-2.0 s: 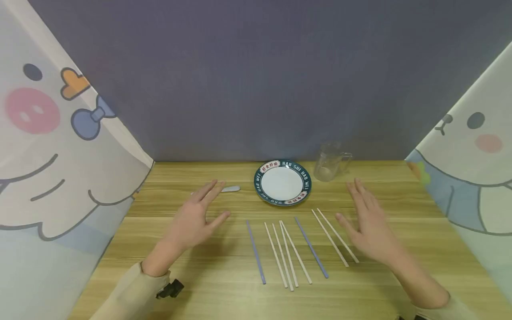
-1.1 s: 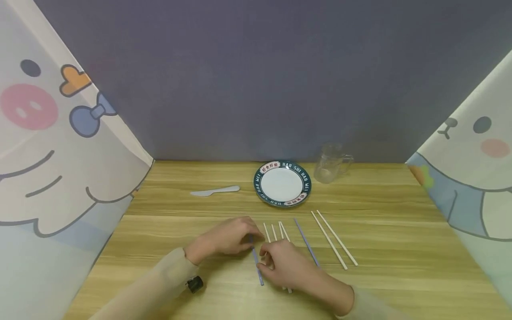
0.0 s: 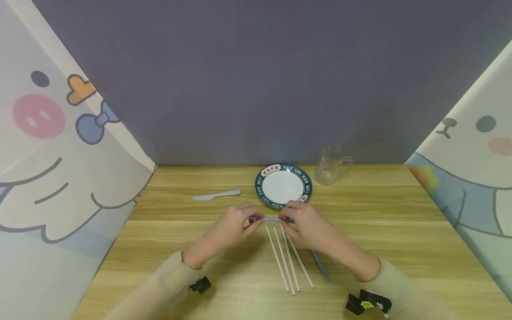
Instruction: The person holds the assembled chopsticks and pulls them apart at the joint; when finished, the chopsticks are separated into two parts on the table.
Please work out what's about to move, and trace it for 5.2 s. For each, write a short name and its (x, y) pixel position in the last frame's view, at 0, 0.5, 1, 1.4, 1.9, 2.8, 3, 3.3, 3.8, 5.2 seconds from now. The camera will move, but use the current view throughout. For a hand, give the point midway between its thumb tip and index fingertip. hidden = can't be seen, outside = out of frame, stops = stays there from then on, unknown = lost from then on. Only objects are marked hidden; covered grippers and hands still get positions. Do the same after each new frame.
blue chopstick upper half: (261, 219) (262, 213) (246, 210) (239, 210) (236, 215) (240, 223) (239, 224) (230, 229) stops
blue chopstick lower half: (281, 220) (284, 213) (305, 204) (334, 203) (351, 210) (351, 217) (351, 218) stops
white chopstick upper half: (272, 242) (272, 242) (272, 242) (272, 242) (272, 242) (272, 242) (272, 242) (272, 242) (272, 242) (267, 251)
white chopstick lower half: (283, 275) (283, 275) (283, 275) (283, 275) (283, 275) (283, 275) (283, 275) (283, 275) (283, 275) (280, 261)
left hand: (264, 224) (267, 219) (255, 216) (247, 214) (241, 219) (241, 228) (242, 229) (252, 230) (275, 241) (265, 255)
right hand: (281, 226) (287, 218) (310, 209) (340, 208) (359, 217) (357, 222) (355, 220) (340, 216) (297, 237) (280, 266)

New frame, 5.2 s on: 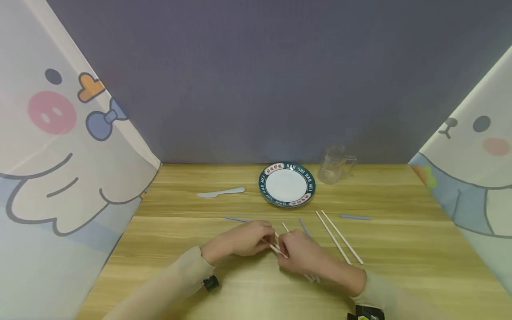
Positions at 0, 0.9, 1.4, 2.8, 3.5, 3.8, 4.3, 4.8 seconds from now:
white chopstick upper half: (272, 246) (275, 223) (278, 223) (242, 203) (239, 217) (239, 218) (237, 225) (238, 226)
white chopstick lower half: (285, 256) (290, 224) (292, 223) (343, 187) (354, 210) (355, 217) (354, 221) (353, 222)
left hand: (270, 251) (281, 229) (281, 230) (246, 209) (240, 221) (238, 224) (236, 231) (237, 232)
right hand: (284, 261) (290, 234) (294, 234) (337, 195) (356, 215) (357, 222) (355, 226) (353, 227)

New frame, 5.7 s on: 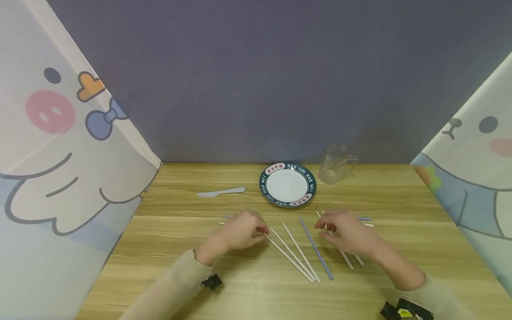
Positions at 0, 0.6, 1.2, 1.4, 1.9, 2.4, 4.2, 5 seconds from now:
white chopstick upper half: (276, 246) (279, 249) (277, 252) (277, 253) (275, 235) (283, 218) hidden (241, 226)
white chopstick lower half: (301, 270) (301, 270) (298, 270) (298, 272) (295, 240) (296, 219) (322, 202) (362, 222)
left hand: (265, 242) (277, 255) (275, 256) (274, 256) (279, 243) (286, 225) unknown
right hand: (320, 236) (293, 262) (287, 270) (287, 272) (290, 248) (295, 229) (321, 211) (362, 225)

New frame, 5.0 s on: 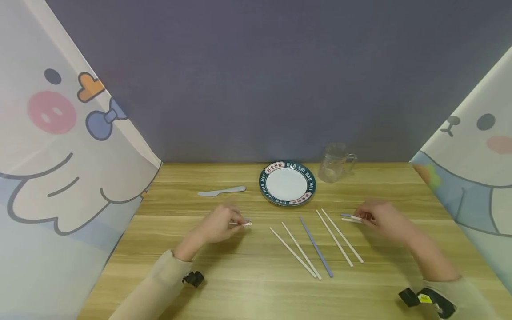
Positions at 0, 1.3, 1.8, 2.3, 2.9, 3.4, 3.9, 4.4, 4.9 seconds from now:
white chopstick upper half: (241, 224) (226, 218) stops
white chopstick upper half: (282, 240) (282, 240) (282, 240) (280, 242) (278, 223) (280, 211) (284, 215) (272, 209) (246, 210)
white chopstick lower half: (305, 265) (305, 265) (305, 265) (300, 260) (298, 225) (295, 212) (298, 216) (317, 201) (358, 197)
left hand: (243, 230) (252, 227) (279, 238) (279, 246) (282, 231) (284, 219) (289, 224) (275, 218) (249, 213)
right hand: (361, 223) (346, 229) (310, 246) (293, 260) (295, 233) (298, 221) (300, 226) (315, 211) (356, 202)

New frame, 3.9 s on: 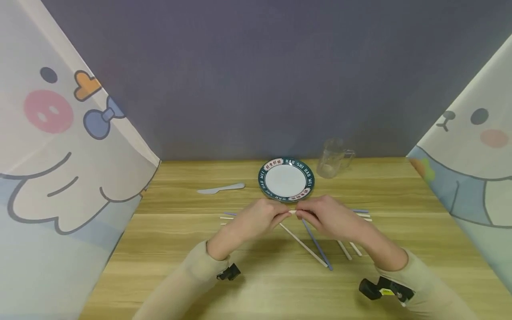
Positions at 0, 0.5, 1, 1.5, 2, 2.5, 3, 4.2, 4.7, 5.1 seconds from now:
white chopstick upper half: (285, 212) (273, 206) (247, 207) (245, 225) (242, 229) (241, 228) hidden (229, 227) stops
white chopstick lower half: (299, 212) (316, 197) (357, 192) (359, 208) (356, 220) (355, 221) hidden (361, 219) stops
white chopstick upper half: (292, 234) (292, 234) (292, 234) (292, 234) (292, 234) (292, 234) (292, 234) (292, 239) (290, 215) (289, 215)
white chopstick lower half: (315, 255) (315, 255) (315, 255) (315, 255) (315, 255) (315, 255) (315, 255) (306, 246) (307, 214) (304, 214)
left hand: (290, 220) (276, 215) (250, 210) (247, 231) (241, 235) (238, 235) (264, 235) (289, 243) (293, 222) (293, 222)
right hand: (301, 222) (315, 207) (355, 197) (360, 213) (357, 228) (356, 228) (347, 225) (305, 252) (303, 225) (301, 225)

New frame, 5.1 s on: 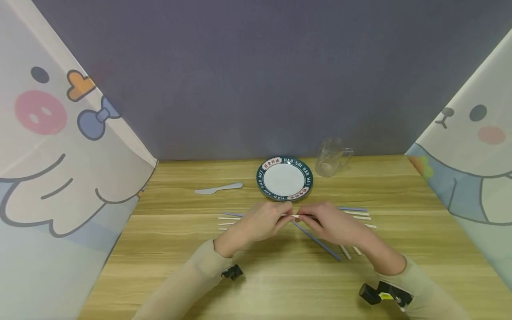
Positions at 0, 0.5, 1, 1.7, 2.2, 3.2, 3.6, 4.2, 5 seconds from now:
white chopstick upper half: (288, 216) (288, 214) (288, 213) (251, 210) (240, 226) (238, 238) hidden hidden (225, 238)
white chopstick lower half: (302, 217) (301, 214) (302, 214) (349, 199) (363, 213) (362, 225) (361, 229) (366, 230) (372, 232)
left hand: (292, 222) (291, 219) (290, 220) (253, 214) (241, 233) (236, 244) (251, 241) (290, 232) (302, 236)
right hand: (300, 226) (300, 222) (299, 222) (347, 205) (362, 216) (363, 230) (361, 231) (332, 236) (321, 249)

